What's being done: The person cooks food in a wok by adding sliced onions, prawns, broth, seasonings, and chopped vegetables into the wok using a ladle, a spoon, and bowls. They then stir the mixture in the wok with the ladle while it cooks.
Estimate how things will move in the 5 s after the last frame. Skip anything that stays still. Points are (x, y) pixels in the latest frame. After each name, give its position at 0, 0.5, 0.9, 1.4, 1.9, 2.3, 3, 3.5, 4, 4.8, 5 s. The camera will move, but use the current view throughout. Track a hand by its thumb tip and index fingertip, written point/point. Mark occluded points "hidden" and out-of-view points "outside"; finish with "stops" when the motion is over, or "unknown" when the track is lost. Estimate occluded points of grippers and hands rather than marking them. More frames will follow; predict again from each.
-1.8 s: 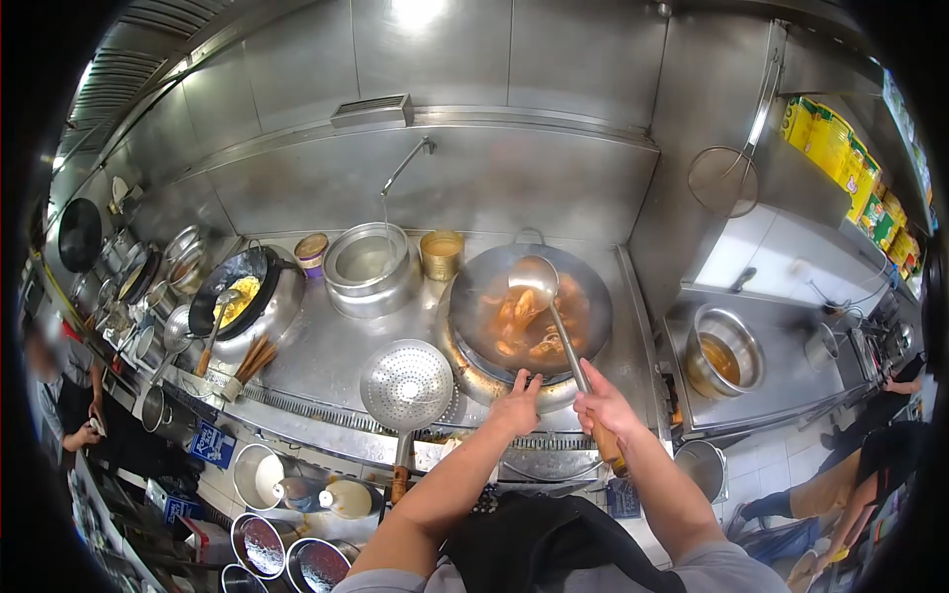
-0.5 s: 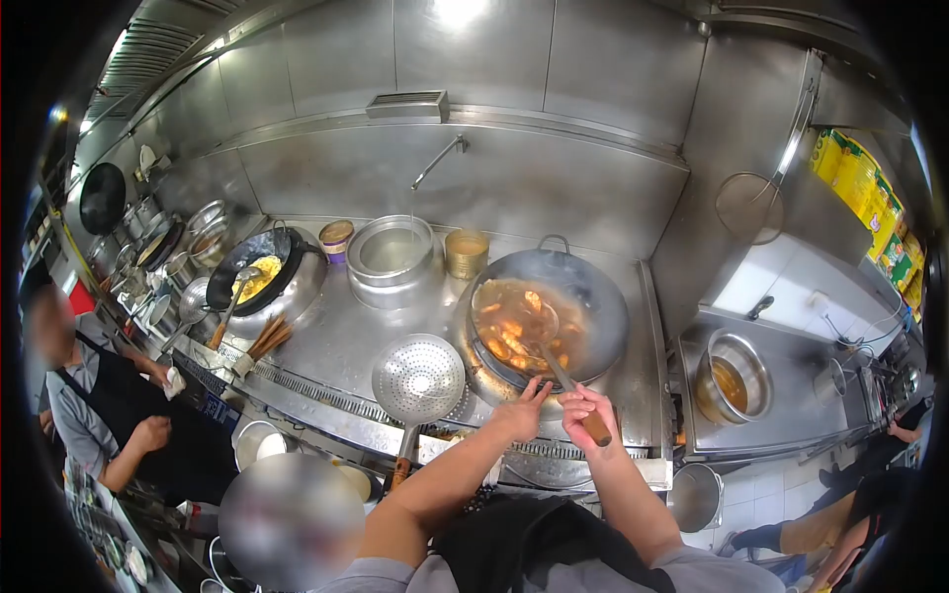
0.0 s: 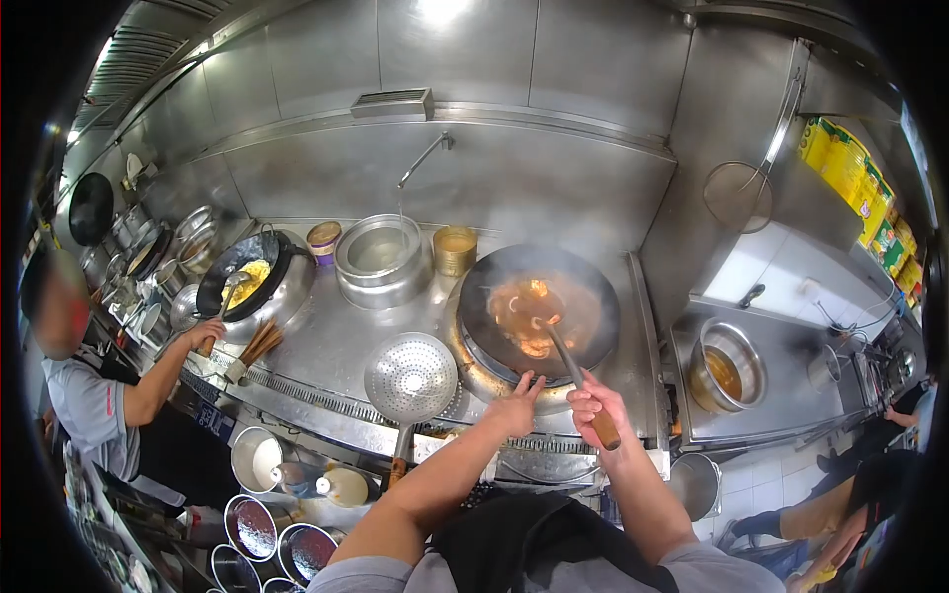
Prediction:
long steel ladle with wooden grip: (565, 356) (567, 350) (570, 351) (556, 350) (584, 353) (587, 404) (643, 457) (638, 457) (639, 445) stops
left hand: (523, 420)/(540, 377) (526, 420)/(539, 377) (534, 417)/(539, 376) (533, 413)/(539, 374) (536, 416)/(541, 374) (540, 416)/(543, 374) (542, 415)/(543, 375) (528, 432)/(529, 415) (460, 504)/(469, 496) outside unknown
right hand: (586, 384)/(583, 366) (590, 399)/(586, 371) (588, 432)/(589, 388) (569, 417)/(572, 376) (583, 440)/(600, 400) (591, 485)/(603, 454) (635, 514)/(652, 488) (651, 507)/(661, 485) (598, 482)/(585, 483) (532, 573)/(534, 572) outside

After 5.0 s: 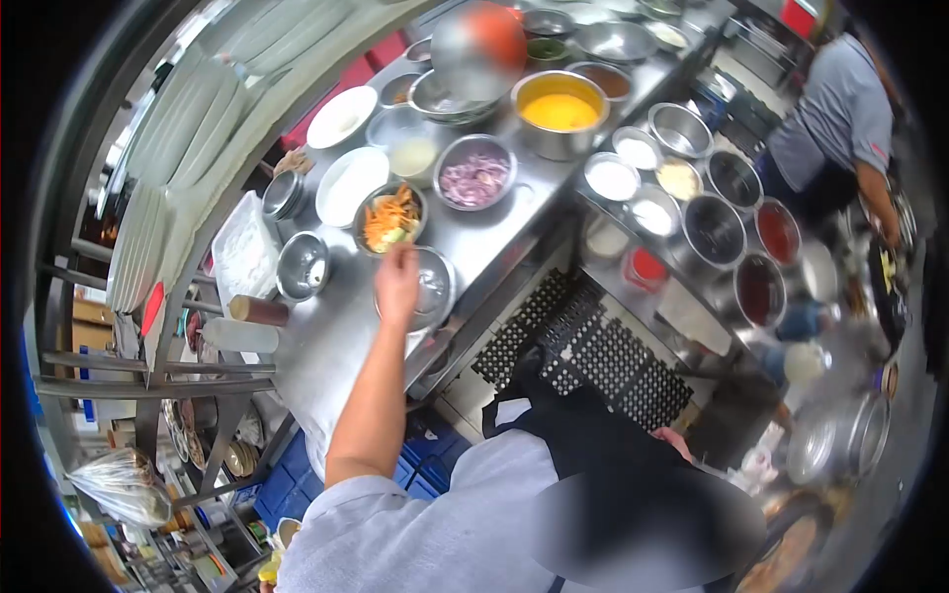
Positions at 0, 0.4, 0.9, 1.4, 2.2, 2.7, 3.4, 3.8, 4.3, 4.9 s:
long steel ladle with wooden grip: outside outside outside outside outside (765, 591) outside outside (763, 590) (765, 592)
steel vegetable bowl: (390, 219) (393, 224) (363, 216) (592, 268) (817, 550) (813, 555) (832, 541) (832, 532) (839, 513) (812, 564)
left hand: (414, 255)/(411, 253) (359, 238)/(363, 240) (332, 226)/(333, 221) (587, 230)/(597, 232) (819, 552)/(836, 540) (810, 553)/(829, 540) (833, 541)/(845, 534) (833, 533)/(843, 526) (840, 513)/(847, 507) (815, 557)/(833, 547)
right hand: (651, 438)/(648, 440) (482, 281)/(488, 290) (534, 270)/(530, 267) (664, 559)/(672, 561) outside outside outside outside (764, 589)/outside outside

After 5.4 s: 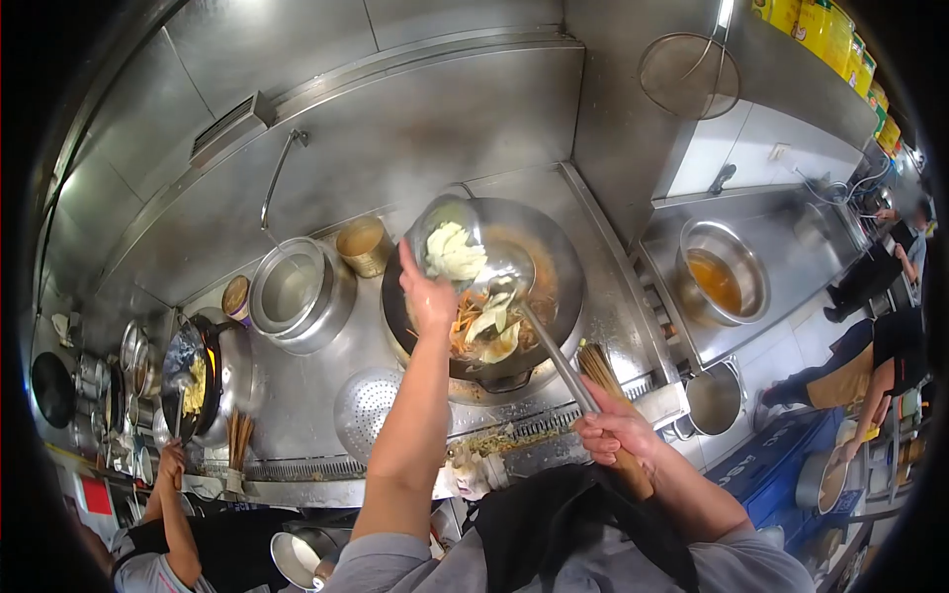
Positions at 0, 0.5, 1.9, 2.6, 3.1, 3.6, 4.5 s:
long steel ladle with wooden grip: (550, 350) (583, 311) (600, 341) (530, 338) (515, 314) (507, 322) (608, 385)
steel vegetable bowl: (446, 242) (425, 204) (312, 396) (345, 379) (332, 395) (338, 401) (448, 434)
left hand: (441, 278)/(403, 240) (406, 244)/(389, 190) (321, 429)/(294, 418) (347, 422)/(330, 400) (339, 438)/(321, 419) (343, 438)/(329, 420) (456, 484)/(415, 461)
right hand: (588, 419)/(577, 377) (611, 393)/(615, 341) (672, 413)/(656, 376) (610, 407)/(590, 366) (558, 386)/(553, 339) (549, 406)/(548, 355) (664, 453)/(649, 413)

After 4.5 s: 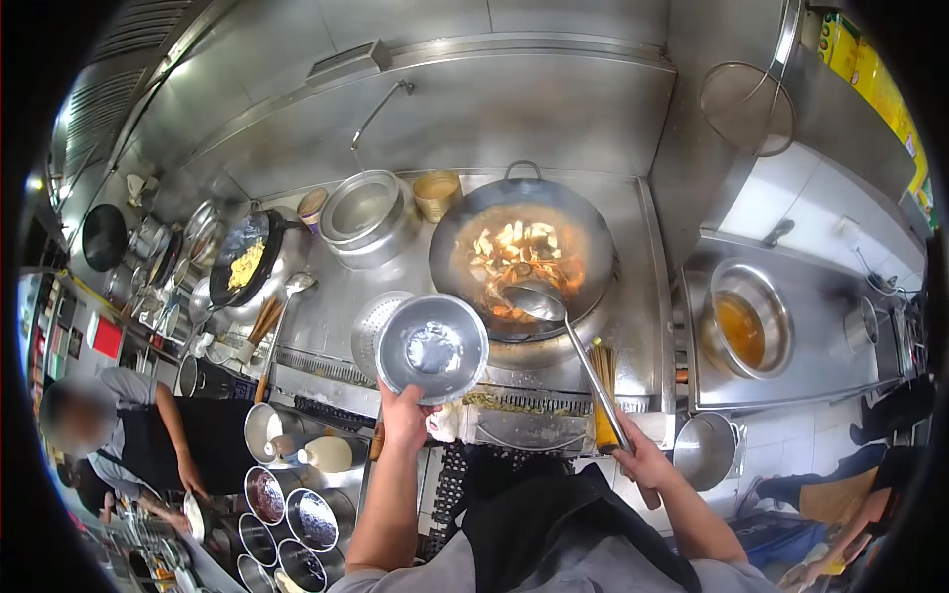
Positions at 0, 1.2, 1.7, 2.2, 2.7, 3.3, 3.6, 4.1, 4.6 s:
long steel ladle with wooden grip: (586, 363) (652, 406) (645, 322) (442, 389) (343, 572) outside outside outside (386, 570)
steel vegetable bowl: (432, 348) (341, 313) (326, 351) (318, 521) outside hidden hidden hidden hidden
left hand: (417, 390)/(394, 359) (330, 347)/(321, 327) (325, 389)/(307, 372) (337, 563)/(310, 549) outside unknown
right hand: (618, 459)/(619, 413) (616, 483)/(642, 464) (627, 409)/(633, 393) (520, 476)/(501, 461) outside outside outside outside outside

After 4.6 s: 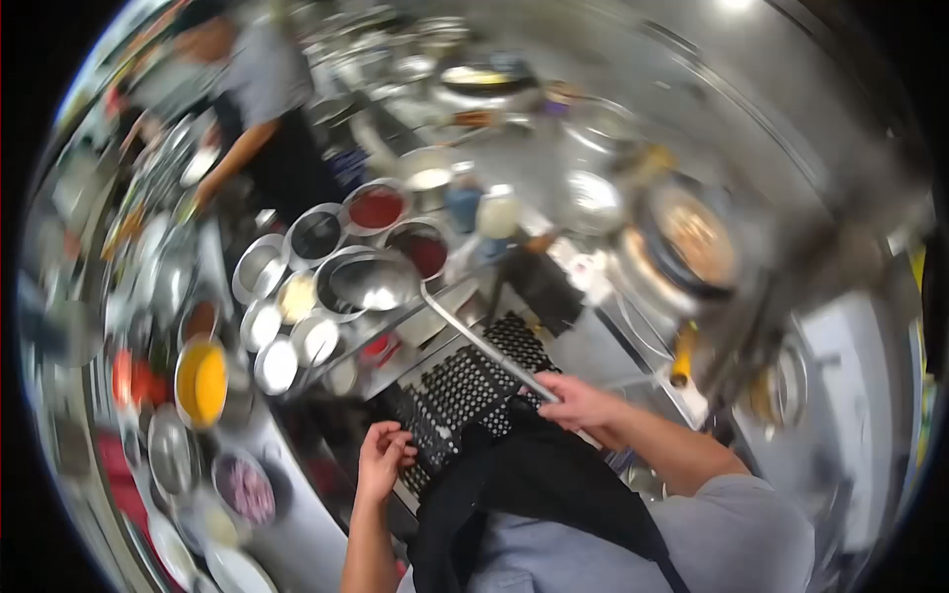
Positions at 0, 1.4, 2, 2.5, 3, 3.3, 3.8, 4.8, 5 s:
long steel ladle with wooden grip: (467, 334) (700, 387) (700, 387) (700, 387) (700, 387) (700, 387) (700, 387) (727, 371) (758, 342)
perforated steel skimmer with wooden handle: (590, 200) (590, 200) (590, 200) (590, 200) (590, 200) (590, 200) (590, 200) (630, 188) (654, 136)
left hand: (400, 438)/(397, 428) (572, 330)/(569, 317) (527, 364)/(515, 363) (520, 389)/(506, 380) (511, 377)/(507, 368) (518, 365)/(514, 356) (608, 311)/(610, 311) (592, 233)/(588, 231) (614, 211)/(610, 197)
right hand: (543, 415)/(525, 393) (670, 467)/(690, 460) (587, 530)/(595, 524) (585, 543)/(592, 536) (574, 549)/(583, 541) (587, 540)/(594, 533) (640, 489)/(645, 483) (695, 432)/(700, 429) (706, 403)/(714, 398)

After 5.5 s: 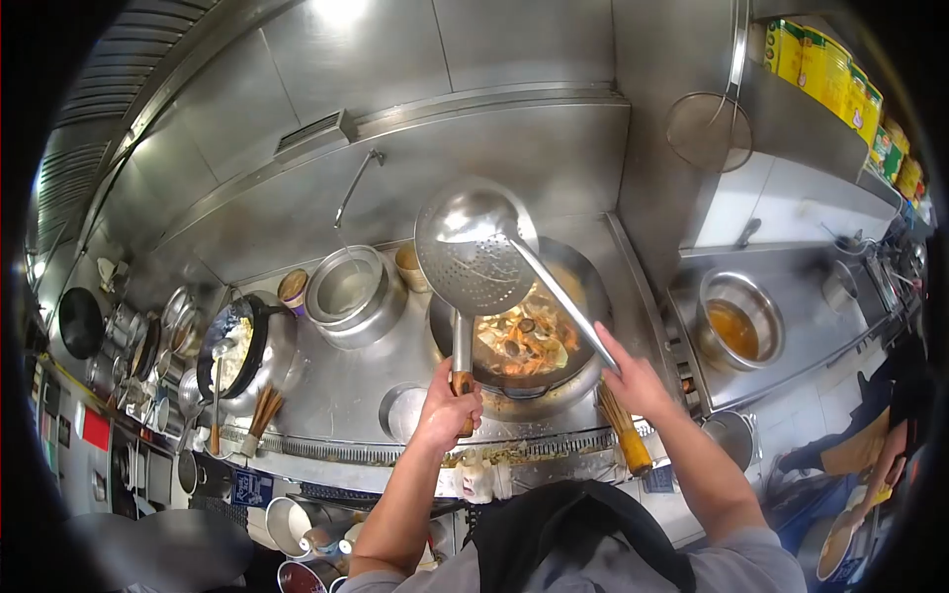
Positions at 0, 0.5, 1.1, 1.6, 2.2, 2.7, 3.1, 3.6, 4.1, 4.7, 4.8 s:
long steel ladle with wooden grip: (556, 291) (590, 310) (591, 299) (589, 297) (599, 288) (629, 365) (604, 347) (560, 355) (570, 353) (610, 319) (597, 310)
perforated steel skimmer with wooden handle: (476, 248) (461, 255) (473, 257) (473, 267) (483, 265) (422, 284) (381, 390) (400, 409) stops
left hand: (480, 401)/(465, 362) (457, 396)/(440, 355) (459, 399)/(446, 355) (464, 398)/(450, 360) (465, 393)/(454, 351) (425, 419)/(404, 384) (423, 485)/(413, 478) (412, 490)/(389, 470) (445, 464)/(438, 443) (455, 467)/(455, 448) (448, 474)/(452, 454)
right hand: (610, 376)/(604, 328) (643, 392)/(633, 348) (641, 386)/(634, 341) (635, 380)/(624, 342) (636, 381)/(628, 342) (671, 445)/(671, 404) (640, 437)/(642, 405) (575, 400)/(572, 381) (605, 421)/(592, 400) (640, 388)/(639, 348) (624, 373)/(619, 332)

